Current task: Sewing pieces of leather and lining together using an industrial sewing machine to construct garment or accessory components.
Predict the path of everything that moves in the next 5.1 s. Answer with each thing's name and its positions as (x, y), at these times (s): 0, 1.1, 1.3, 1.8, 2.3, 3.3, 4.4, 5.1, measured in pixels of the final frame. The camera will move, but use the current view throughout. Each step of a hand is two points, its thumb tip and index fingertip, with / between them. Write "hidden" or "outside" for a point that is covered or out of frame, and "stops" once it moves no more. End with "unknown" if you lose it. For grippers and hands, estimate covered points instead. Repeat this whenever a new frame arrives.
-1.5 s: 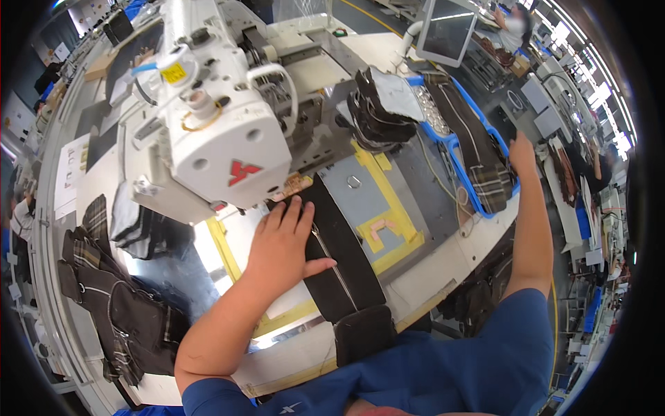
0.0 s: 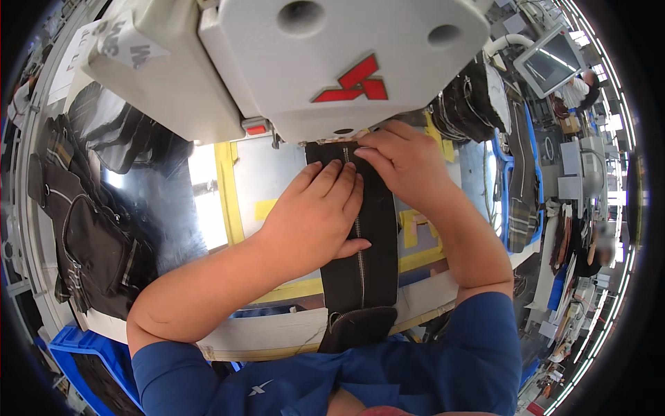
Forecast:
black zippered bag panel with pouch: (359, 244) (359, 243) (360, 243) (359, 245) (358, 246) (340, 252) (329, 252) (323, 254)
left hand: (359, 241)/(354, 178) (356, 248)/(361, 204) (357, 249)/(363, 203) (344, 210)/(341, 171) (337, 199)/(337, 174) (321, 190)/(320, 161) (302, 200)/(301, 165) (300, 200)/(301, 164)
right hand: (362, 151)/(363, 145) (363, 175)/(352, 158) (362, 173)/(351, 157) (360, 173)/(349, 159) (368, 171)/(354, 160) (360, 162)/(338, 155) (339, 165)/(328, 166) (337, 173)/(319, 163)

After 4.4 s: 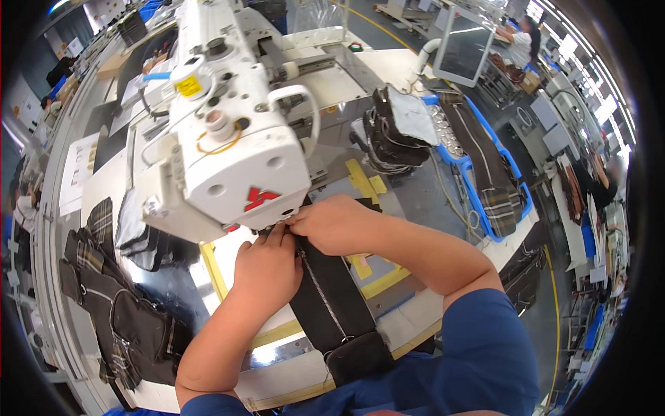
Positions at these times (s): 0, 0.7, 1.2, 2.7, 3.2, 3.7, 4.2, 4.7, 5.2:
black zippered bag panel with pouch: (326, 300) (323, 302) (342, 290) stops
metal D-ring: hidden hidden (451, 128) (318, 223) (319, 224) (322, 218) (319, 220) (319, 217) hidden
left hand: (293, 265)/(284, 239) (291, 265)/(283, 238) (305, 256)/(306, 232) (337, 268)/(318, 234) stops
right hand: (313, 231)/(306, 233) (312, 237)/(298, 233) (452, 128)/(451, 127) (329, 224)/(322, 218) (336, 226)/(322, 215) (324, 208)/(320, 203) (319, 206)/(317, 199) (331, 219)/(325, 209) (335, 226)/(320, 214)

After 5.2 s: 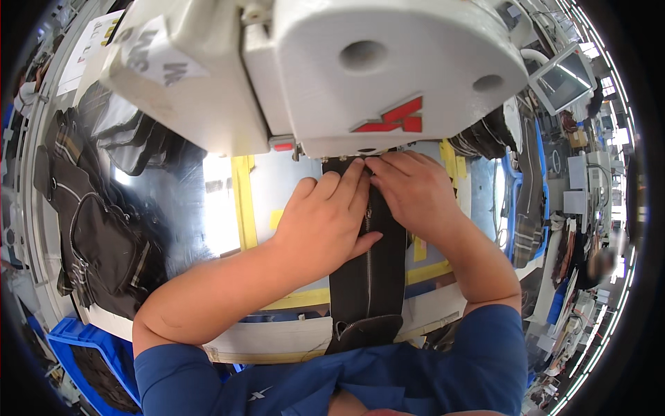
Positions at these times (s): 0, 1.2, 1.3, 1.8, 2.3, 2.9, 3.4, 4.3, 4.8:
black zippered bag panel with pouch: (369, 260) (350, 261) (349, 263) (351, 265) (347, 266) stops
left hand: (367, 236)/(362, 178) (342, 214)/(331, 173) (341, 216)/(330, 175) (343, 222)/(336, 170) (335, 222)/(329, 167) (344, 237)/(328, 162) (346, 241)/(326, 162) (342, 251)/(312, 159) (345, 252)/(320, 160)
right hand: (383, 182)/(372, 161) (353, 173)/(344, 149) (352, 176)/(344, 155) (356, 189)/(352, 169) (350, 192)/(345, 165) (343, 214)/(350, 164) (341, 212)/(348, 164) (339, 224)/(355, 166) (343, 226)/(354, 166)

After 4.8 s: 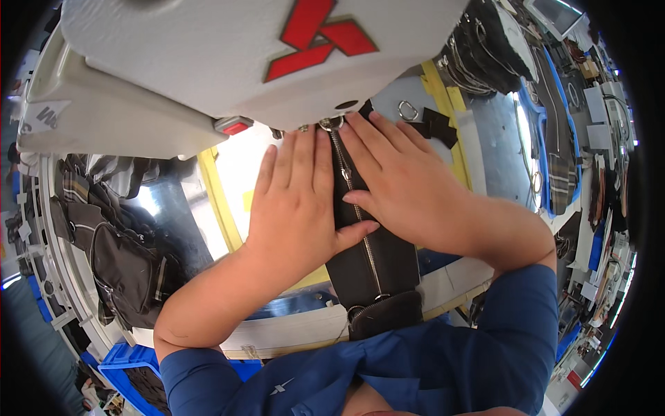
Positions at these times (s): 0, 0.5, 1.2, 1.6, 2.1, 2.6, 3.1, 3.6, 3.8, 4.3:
black zippered bag panel with pouch: (369, 245) (368, 248) (366, 219) (368, 216) (371, 222) (379, 218) (378, 218) (385, 219) (389, 221) (392, 222)
metal D-ring: (331, 123) (331, 123) (328, 126) (330, 127) (333, 127) (341, 133) (340, 128) (345, 123) (349, 124) (353, 124)
left hand: (364, 225)/(313, 131) (364, 222)/(316, 135) (380, 223)/(328, 135) (387, 226)/(333, 140) unknown
right hand: (356, 198)/(353, 130) (354, 203)/(349, 131) (356, 151)/(343, 131) (364, 153)/(346, 129) (363, 152)/(346, 124) (359, 140)/(350, 127) (363, 143)/(348, 125) (351, 119)/(352, 104) (355, 121)/(356, 106) (369, 112)/(365, 91)

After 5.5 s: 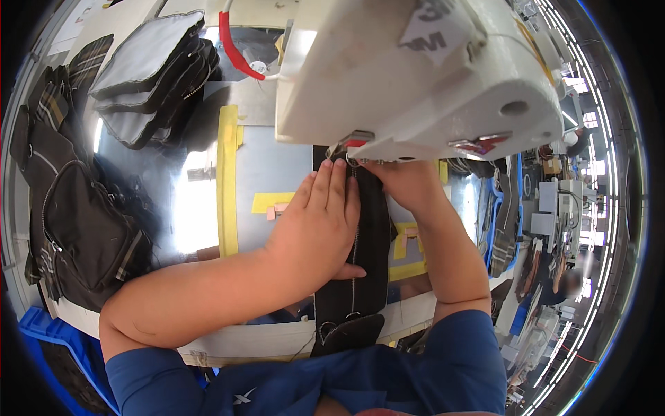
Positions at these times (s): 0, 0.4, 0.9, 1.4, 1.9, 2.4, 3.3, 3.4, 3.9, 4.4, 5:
left hand: (355, 265)/(345, 181) (356, 248)/(340, 161) (350, 244)/(334, 157) unknown
right hand: (359, 160)/(359, 142) (365, 158)/(369, 134) (369, 146)/(370, 131) (382, 150)/(384, 141) (368, 185)/(359, 158) (370, 191)/(357, 165) (365, 189)/(356, 161) (365, 190)/(356, 160) (366, 192)/(357, 160) (364, 197)/(358, 160) (362, 198)/(357, 157)

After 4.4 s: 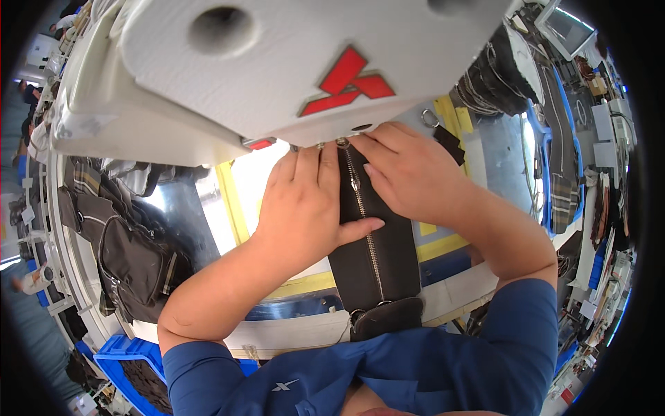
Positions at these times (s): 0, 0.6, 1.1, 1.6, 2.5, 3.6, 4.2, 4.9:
black zippered bag panel with pouch: (371, 243) (371, 243) (372, 243) (371, 239) (378, 247) (387, 294) stops
black pocket piece with pale lining: (525, 64) (525, 64) (525, 64) (525, 64) (514, 46) (350, 233) (352, 246) (353, 184)
left hand: (370, 225)/(328, 141) (363, 217)/(329, 139) (366, 216)/(334, 138) (371, 211)/(334, 137) (374, 198)/(331, 134) (329, 198)/(326, 185) (323, 214)/(319, 209) (317, 144)/(299, 147)
right hand: (375, 173)/(354, 136) (374, 174)/(354, 133) (375, 174)/(356, 132) (376, 171)/(356, 131) (531, 77)/(531, 66) (372, 190)/(373, 180) (361, 210)/(366, 200) (351, 131)/(366, 132)

